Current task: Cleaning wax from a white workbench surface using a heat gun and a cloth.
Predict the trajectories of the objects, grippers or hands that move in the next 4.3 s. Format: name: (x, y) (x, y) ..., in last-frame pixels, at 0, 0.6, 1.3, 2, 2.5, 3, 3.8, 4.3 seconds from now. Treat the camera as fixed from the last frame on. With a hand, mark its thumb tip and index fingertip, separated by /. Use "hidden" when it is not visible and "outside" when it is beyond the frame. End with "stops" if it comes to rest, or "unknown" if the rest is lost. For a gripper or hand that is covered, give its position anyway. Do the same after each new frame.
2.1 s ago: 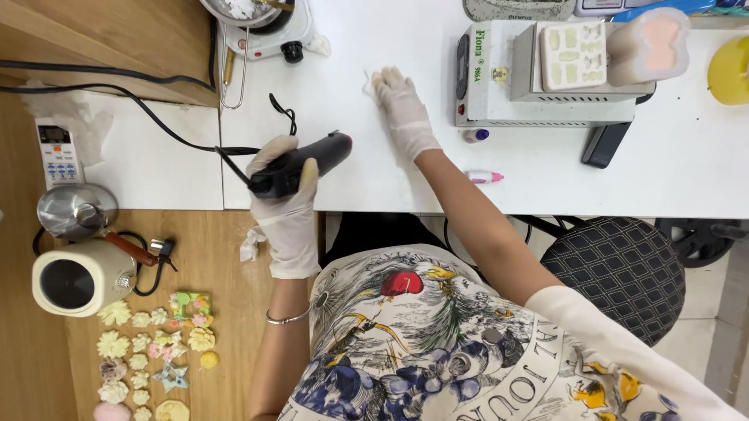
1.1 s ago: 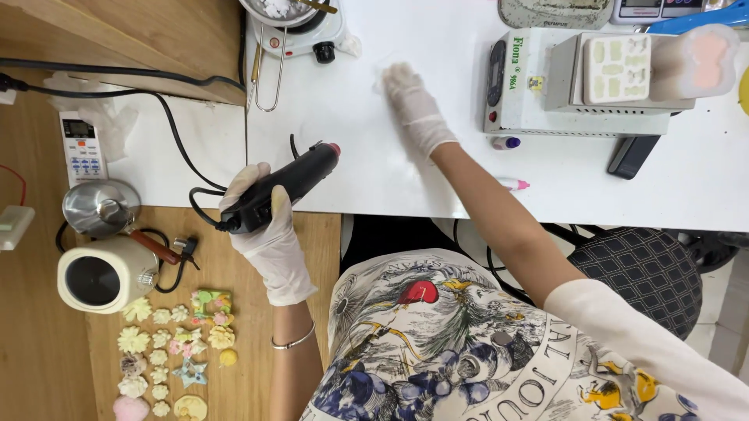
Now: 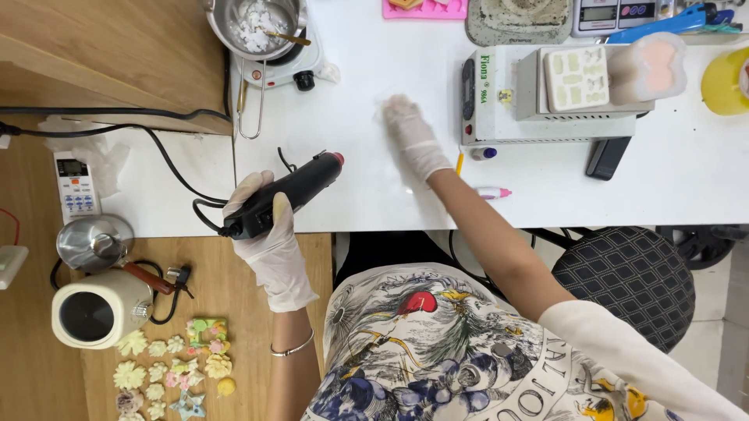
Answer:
black heat gun: (286, 195) (309, 183) (312, 181) (405, 151) (416, 139) (413, 138) (453, 146) (482, 143)
white wiping tissue: (386, 111) (374, 166) (401, 181) (470, 166) (480, 148) (513, 154) (481, 166) (597, 189)
yellow-handled small spatula: (460, 164) (460, 164) (460, 164) (487, 150) (494, 136) (511, 128) stops
small pink-capped bottle: (493, 193) (493, 193) (493, 193) (493, 193) (531, 131) (539, 113) stops
left hand: (285, 199)/(254, 186) (307, 183)/(278, 170) (314, 183)/(285, 169) (410, 150)/(389, 130) (430, 138)/(407, 118) (428, 137)/(405, 118) (461, 148)/(442, 126) (496, 145)/(478, 122)
right hand: (395, 121)/(388, 102) (395, 188)/(374, 168) (421, 195)/(400, 181) (479, 193)/(468, 166) (491, 173)/(481, 146) (519, 177)/(512, 149) (477, 192)/(476, 168) (598, 186)/(599, 181)

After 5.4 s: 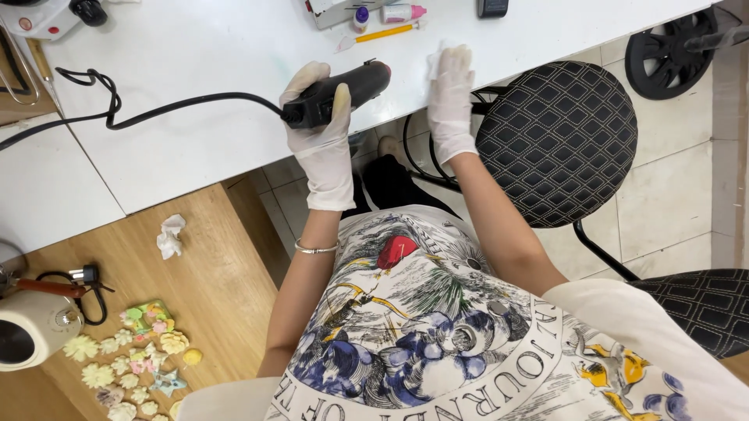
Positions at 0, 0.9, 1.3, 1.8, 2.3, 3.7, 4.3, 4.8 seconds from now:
black heat gun: (337, 95) (242, 148) (242, 164) (183, 203) (119, 197) (132, 189) (155, 182) (160, 172)
yellow-handled small spatula: (384, 34) (384, 34) (400, 26) (310, 77) (240, 120) (165, 186) (264, 121) (244, 124)
small pink-capped bottle: (403, 13) (403, 13) (403, 13) (403, 13) (403, 13) (403, 13) (403, 13) (423, 16)
left hand: (350, 92)/(317, 74) (237, 148)/(200, 133) (235, 164)/(202, 150) (170, 211)/(134, 203) (112, 201)/(70, 200) (131, 187)/(98, 189) (143, 182)/(110, 178) (148, 172)/(122, 174)
right hand: (446, 77)/(448, 49) (452, 81)/(438, 46) (428, 25)/(423, 19) (321, 77)/(328, 67) (272, 107)/(284, 101) (263, 106)/(267, 124) (361, 59)/(359, 40) (410, 35)/(428, 12)

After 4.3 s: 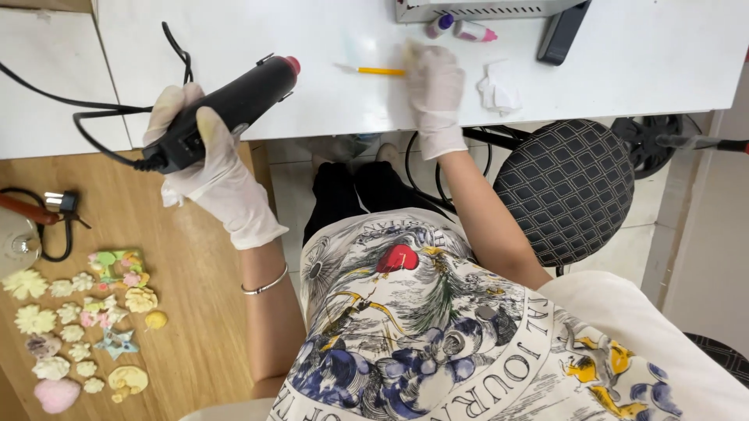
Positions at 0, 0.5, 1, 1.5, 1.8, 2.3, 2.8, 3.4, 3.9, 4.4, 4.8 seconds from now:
black heat gun: (224, 115) (232, 107) (237, 128) (255, 123) (291, 119) (283, 111) (324, 125) (348, 121) (350, 123) (339, 126) (337, 122)
white wiping tissue: (500, 88) (500, 88) (500, 88) (500, 88) (500, 88) (500, 88) (500, 88) (475, 101) (472, 99) (478, 84) (473, 83)
yellow-handled small spatula: (383, 71) (388, 61) (388, 61) (388, 61) (388, 61) (407, 75) (512, 111) (508, 115) (496, 117) (499, 103) hidden
small pink-capped bottle: (474, 32) (482, 37) (428, 28) (355, 16) stops
left hand: (214, 110)/(181, 99) (222, 102)/(193, 98) (231, 127)/(192, 115) (251, 122)/(212, 108) (293, 120)/(255, 100) (285, 108)/(249, 90) (325, 122)/(295, 104) (346, 118)/(316, 96) (348, 121)/(321, 99) (338, 122)/(310, 100) (335, 120)/(305, 97)
right hand: (414, 62)/(416, 44) (465, 52)/(484, 36) unknown

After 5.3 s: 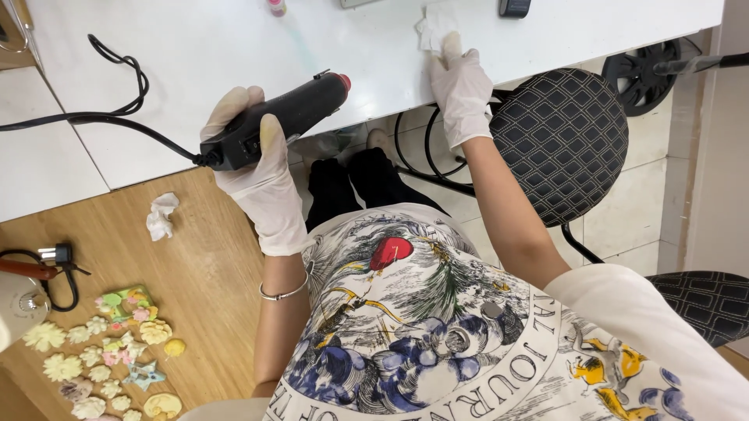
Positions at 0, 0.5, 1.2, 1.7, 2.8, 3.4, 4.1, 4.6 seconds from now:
black heat gun: (276, 120) (265, 127) (257, 128) (257, 128) (329, 53) stops
white wiping tissue: (437, 27) (445, 25) (411, 29) (411, 36) (451, 25) (448, 42) (427, 43) (423, 45)
yellow-handled small spatula: hidden hidden hidden hidden hidden outside (530, 13) (530, 13)
left hand: (273, 119)/(237, 100) (263, 124)/(226, 106) (254, 126)/(216, 110) (252, 125)/(214, 109) (336, 49)/(302, 31) (330, 47)/(301, 31) (316, 43)/(287, 27) (322, 43)/(293, 28)
right hand: (437, 60)/(451, 49) (446, 47)/(457, 48) (444, 24)/(446, 36) (420, 34)/(420, 30) (460, 34)/(485, 10) outside (436, 40)/(442, 26) (431, 42)/(438, 31)

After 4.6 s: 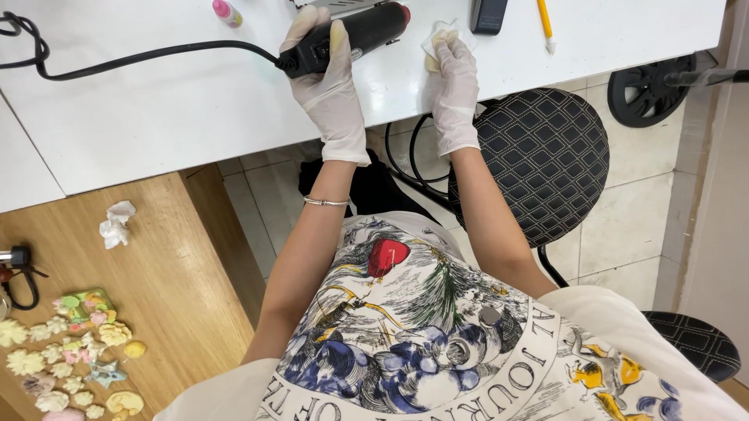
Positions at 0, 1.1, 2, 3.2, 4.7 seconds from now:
black heat gun: (345, 40) (350, 39) (323, 66) (345, 55) (310, 79)
white wiping tissue: (440, 44) (445, 45) (386, 19) (464, 59) (432, 29)
left hand: (341, 34)/(312, 17) (346, 33)/(317, 14) (321, 65)/(287, 46) (348, 53)/(315, 33) (307, 77)/(273, 57)
right hand: (444, 42)/(449, 32) (446, 43)/(452, 33) (397, 49)/(384, 24) (450, 79)/(461, 55) (422, 33)/(419, 31)

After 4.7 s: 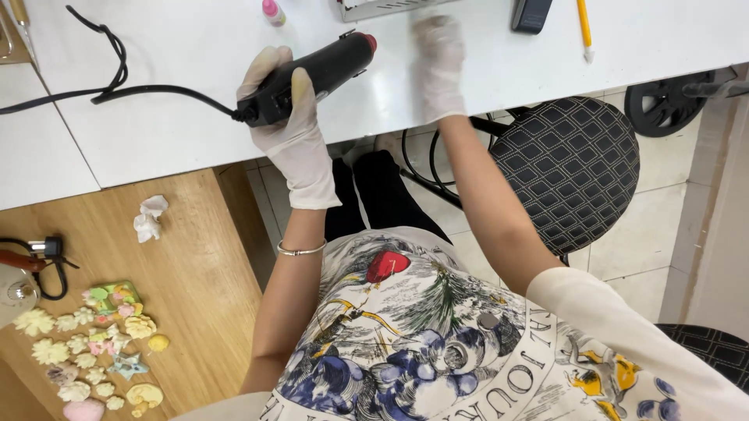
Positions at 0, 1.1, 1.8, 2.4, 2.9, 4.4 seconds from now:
black heat gun: (308, 78) (263, 109) (248, 116) (198, 139) (282, 76) (298, 110)
white wiping tissue: (431, 27) (463, 40) (489, 36) (391, 21) (397, 17) (486, 65)
left hand: (305, 76)/(271, 57) (257, 105)/(218, 87) (237, 112)/(199, 97) (170, 139)/(144, 125) (290, 67)/(254, 48) (318, 101)/(285, 79)
right hand: (423, 33)/(420, 31) (446, 50)/(444, 48) (472, 45)/(464, 35) (370, 29)/(366, 21) (382, 27)/(375, 23) (480, 71)/(479, 66)

